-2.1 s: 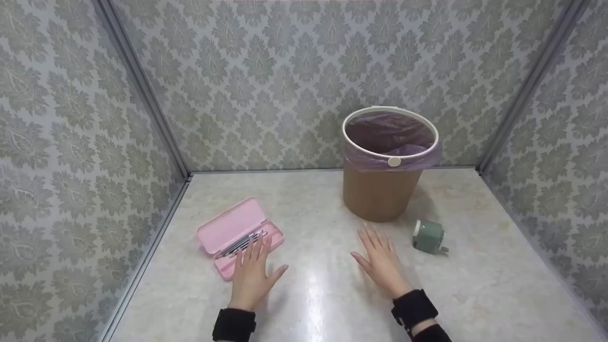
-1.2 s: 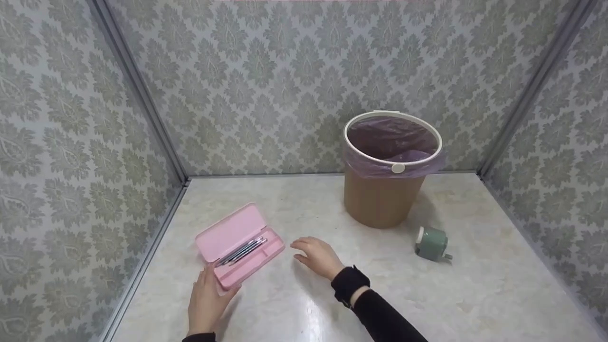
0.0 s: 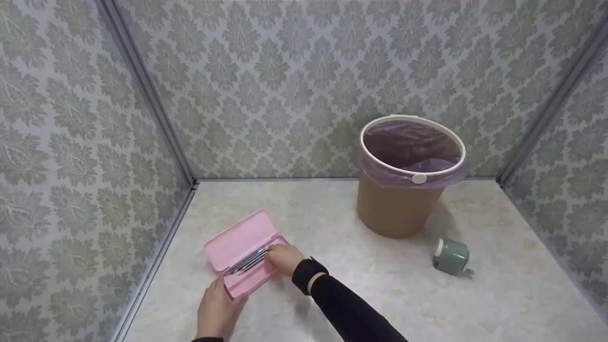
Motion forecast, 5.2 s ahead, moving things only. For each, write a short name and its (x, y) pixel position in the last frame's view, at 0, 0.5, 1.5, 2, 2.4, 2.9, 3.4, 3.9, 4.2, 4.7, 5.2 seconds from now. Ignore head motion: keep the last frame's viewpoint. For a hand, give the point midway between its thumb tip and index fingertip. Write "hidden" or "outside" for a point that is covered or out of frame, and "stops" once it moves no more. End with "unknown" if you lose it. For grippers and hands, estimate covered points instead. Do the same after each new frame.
pink pencil: hidden hidden hidden hidden hidden hidden hidden (294, 262) (317, 266) (355, 274) (383, 285)
left hand: (233, 280) (233, 280) (233, 280) (235, 278) (234, 279) (233, 280) (234, 280) (231, 281) (232, 280) (274, 268) (329, 271)
right hand: (268, 260) (263, 254) (263, 252) (262, 253) (264, 253) (265, 249) (272, 247) (298, 256) (321, 262) (359, 272) (384, 287)

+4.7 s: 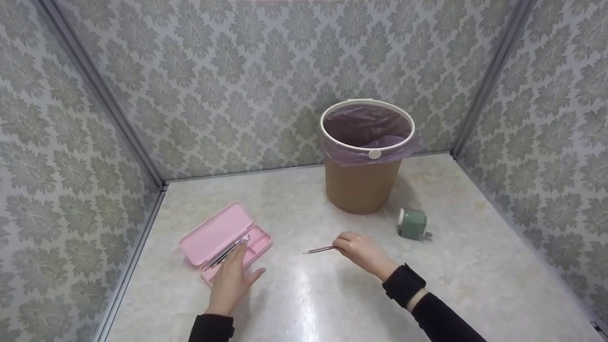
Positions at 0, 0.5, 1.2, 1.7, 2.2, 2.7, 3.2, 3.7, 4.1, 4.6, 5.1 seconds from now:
pink pencil: (326, 249) (351, 255) (341, 259) (339, 258) (337, 260) (326, 257) (338, 263) stops
left hand: (249, 253) (301, 249) (332, 252) (334, 253) (333, 253) (329, 255) (329, 261) (332, 262) (332, 259) (321, 261) (320, 262)
right hand: (329, 247) (352, 257) (342, 263) (337, 265) (336, 265) (345, 258) (340, 262) (338, 263) (340, 261) (348, 260) (349, 261)

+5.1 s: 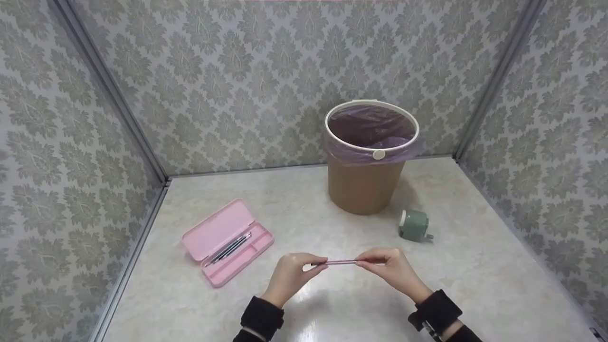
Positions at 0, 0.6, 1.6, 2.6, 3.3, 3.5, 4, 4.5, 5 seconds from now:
pink pencil: (337, 262) (335, 262) (324, 264) (321, 263) (320, 263) (320, 264) (321, 266) (317, 268) (313, 269)
green hand-crank pencil sharpener: (413, 225) (413, 225) (412, 224) (411, 223) (402, 229) (393, 237) (371, 260) (359, 271) (356, 272)
left hand: (322, 261) (320, 262) (311, 263) (308, 263) (307, 264) (307, 263) (306, 265) (303, 268) (300, 268)
right hand: (351, 260) (352, 257) (400, 218) (403, 217) (395, 226) (387, 234) (364, 255) (352, 265) (349, 266)

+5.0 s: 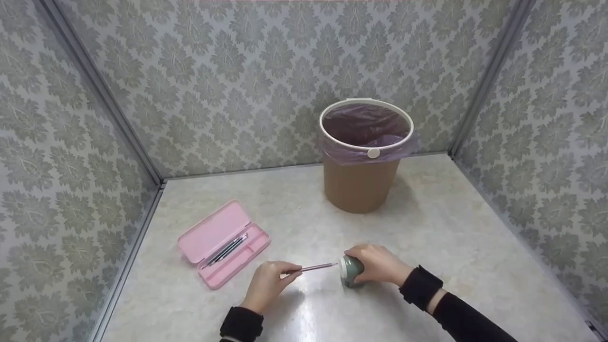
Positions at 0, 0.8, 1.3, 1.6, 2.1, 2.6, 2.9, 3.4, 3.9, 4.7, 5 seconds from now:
pink pencil: (310, 269) (318, 272) (321, 271) (320, 271) (322, 271) (322, 271) (322, 270) (322, 270) (324, 269) stops
left hand: (296, 269) (303, 272) (309, 270) (310, 271) (311, 271) (311, 270) (312, 269) (312, 269) (315, 269) (317, 268) (320, 268)

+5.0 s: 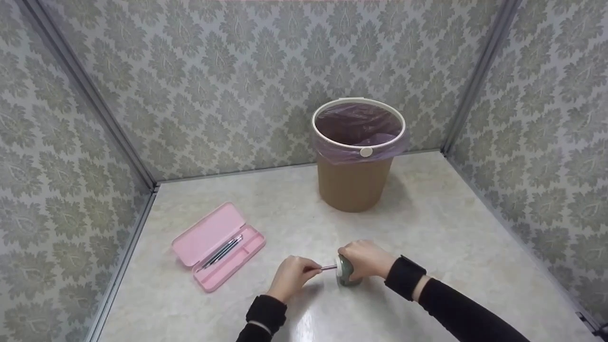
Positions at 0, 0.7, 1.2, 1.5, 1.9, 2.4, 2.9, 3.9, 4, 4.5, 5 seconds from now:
left hand: (316, 268) (316, 267) (317, 267) (327, 263) (336, 261) (343, 264) stops
right hand: (344, 268) (344, 267) (343, 267) (342, 266) (341, 265) (347, 264) (353, 257) (362, 248) stops

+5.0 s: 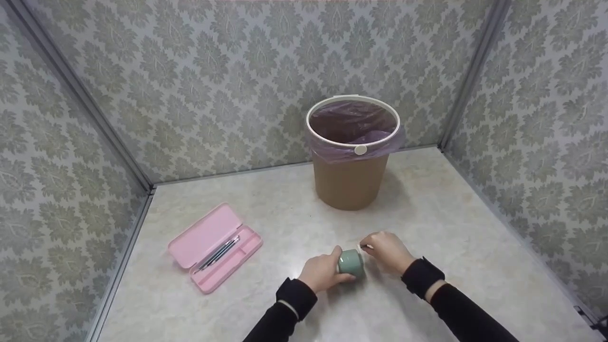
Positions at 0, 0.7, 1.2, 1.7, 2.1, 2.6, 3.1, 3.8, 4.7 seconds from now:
right hand: (358, 247) (358, 247) (357, 249) (357, 252) (357, 254) (361, 269) (360, 273) (361, 275) (365, 277)

